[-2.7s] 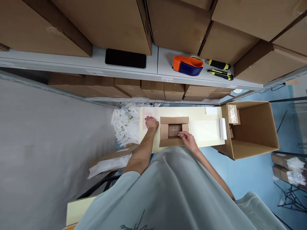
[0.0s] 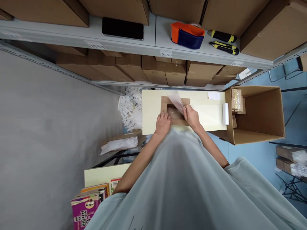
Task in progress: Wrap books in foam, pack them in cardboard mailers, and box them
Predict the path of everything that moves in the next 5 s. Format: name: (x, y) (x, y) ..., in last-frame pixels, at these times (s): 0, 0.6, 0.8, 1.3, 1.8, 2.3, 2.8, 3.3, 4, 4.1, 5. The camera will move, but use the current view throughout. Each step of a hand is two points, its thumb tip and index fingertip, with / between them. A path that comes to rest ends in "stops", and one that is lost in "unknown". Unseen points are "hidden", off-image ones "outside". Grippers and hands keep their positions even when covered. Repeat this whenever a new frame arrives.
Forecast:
pink book wrapped in white foam: (177, 103) (167, 112) (169, 112) (175, 110) (175, 110) (175, 110) hidden hidden hidden hidden hidden
orange and blue tape dispenser: (188, 35) (188, 35) (188, 35) (188, 35) (188, 35) (188, 35) (188, 35) (188, 35) (183, 34) (183, 34) (176, 104)
left hand: (171, 121)/(171, 116) (165, 122)/(162, 114) (165, 121)/(162, 112) (166, 119)/(161, 108) (163, 115)/(158, 103) (166, 113)/(164, 105) (164, 114)/(165, 113) (164, 113)/(164, 112) (183, 43)/(188, 39) (185, 39)/(190, 34) (170, 115)/(170, 113)
right hand: (184, 110)/(182, 109) (177, 112)/(173, 111) (176, 112)/(173, 111) (182, 124)/(185, 112) (189, 114)/(189, 105) (186, 109)/(187, 104) (187, 112)/(186, 111) (187, 112)/(185, 111) (188, 41)/(187, 30) (188, 41)/(187, 30) (171, 113)/(168, 111)

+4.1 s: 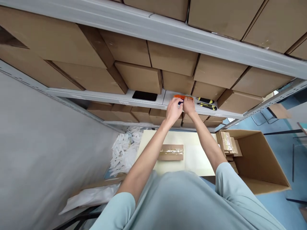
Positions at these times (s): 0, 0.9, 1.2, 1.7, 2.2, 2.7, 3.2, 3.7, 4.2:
orange and blue tape dispenser: (181, 99) (173, 145) (165, 158) (165, 163) (178, 155) (179, 150) (178, 150) (178, 152) (200, 151)
left hand: (181, 104)/(184, 102) (166, 155)/(166, 154) (152, 149)/(156, 148) (156, 155)/(156, 156) (147, 153)/(148, 154) (152, 152)/(152, 153) (159, 152)/(157, 150) (161, 151)/(160, 151) (163, 152)/(161, 152)
right hand: (184, 103)/(183, 98) (167, 153)/(166, 151) (162, 165)/(163, 161) (161, 168)/(165, 169) (173, 159)/(181, 160) (172, 153)/(182, 153) (172, 154)/(181, 153) (173, 156)/(182, 155) (197, 153)/(203, 156)

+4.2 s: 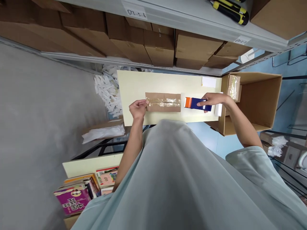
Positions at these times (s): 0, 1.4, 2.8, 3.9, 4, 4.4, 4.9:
small cardboard mailer box with white label: (163, 102) (163, 102) (163, 102) (151, 101) (151, 103) (151, 92) (147, 93)
orange and blue tape dispenser: (198, 103) (191, 103) outside outside outside outside outside
left hand: (148, 101)/(146, 101) (150, 101)/(148, 101) (141, 74)/(138, 60) (136, 103)/(133, 97) (136, 104)/(134, 97) (134, 101)/(133, 95) (115, 53)/(117, 35)
right hand: (194, 108)/(201, 110) (190, 105)/(193, 105) (170, 9)/outside (164, 103)/(170, 98) (164, 104)/(168, 99) (164, 110)/(163, 107) outside

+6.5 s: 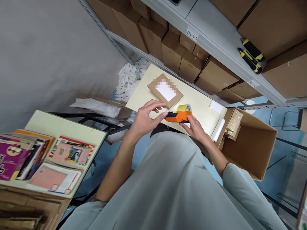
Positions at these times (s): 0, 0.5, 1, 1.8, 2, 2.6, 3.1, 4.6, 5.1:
small cardboard mailer box with white label: (165, 91) (165, 91) (165, 91) (165, 91) (165, 91) (163, 89) (169, 92) (169, 96) (164, 101)
orange and blue tape dispenser: (178, 116) (177, 120) (190, 126) (185, 118) (185, 118) (183, 122) (172, 121) (183, 115) (166, 121)
left hand: (167, 112)/(167, 106) (165, 116)/(166, 117) (159, 114)/(160, 115) (160, 101)/(161, 102) (161, 102)/(161, 101) (161, 101)/(158, 100) (168, 103)/(158, 92) (169, 112)/(162, 92) (176, 102)/(166, 87)
right hand: (179, 124)/(182, 122) (176, 128)/(179, 125) (189, 130)/(192, 128) (182, 123)/(186, 119) (181, 123)/(187, 119) (181, 127)/(184, 123) (172, 126)/(174, 124) (188, 121)/(185, 117) (170, 126)/(167, 123)

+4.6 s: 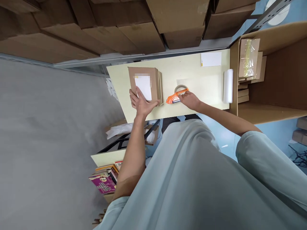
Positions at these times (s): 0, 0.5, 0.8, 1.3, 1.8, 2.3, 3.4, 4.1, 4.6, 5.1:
small cardboard mailer box with white label: (145, 86) (144, 96) (143, 96) (141, 97) (138, 99) (140, 100) (136, 101) (73, 137) (73, 137) (130, 101)
orange and blue tape dispenser: (177, 96) (165, 112) (167, 112) (191, 105) (175, 96) (173, 109) (172, 93) (116, 13) outside outside
left hand: (159, 103)/(136, 87) (158, 88)/(134, 78) (159, 87)/(140, 77) (160, 92)/(143, 78) (161, 100)/(150, 85) (161, 104)/(161, 96) (161, 101)/(162, 94) (140, 67)/(130, 40) outside (150, 104)/(146, 95)
right hand: (184, 99)/(180, 96) (170, 115)/(167, 114) (170, 116)/(167, 114) (196, 109)/(191, 105) (182, 100)/(178, 98) (179, 111)/(176, 109) (174, 99)/(177, 95) (127, 37)/(138, 28) outside (160, 88)/(162, 80)

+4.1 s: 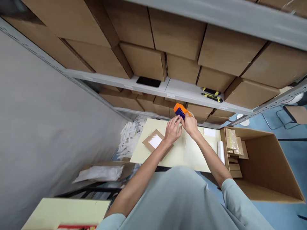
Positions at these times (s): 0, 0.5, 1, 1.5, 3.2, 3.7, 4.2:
small cardboard mailer box with white label: (156, 142) (156, 142) (160, 142) (161, 143) (155, 148) (158, 143) (159, 143)
orange and blue tape dispenser: (182, 112) (182, 87) (184, 90) stops
left hand: (179, 127)/(181, 118) (181, 107)/(184, 96) (168, 148)/(167, 142) (170, 152)/(170, 146) (150, 139)/(150, 146) (153, 143)/(151, 143) (156, 142)/(154, 141)
right hand: (182, 118)/(185, 115) (184, 92)/(186, 88) (179, 139)/(181, 136) (173, 150)/(172, 146) (169, 139)/(172, 146) (173, 142)/(173, 145) (173, 142)/(173, 149)

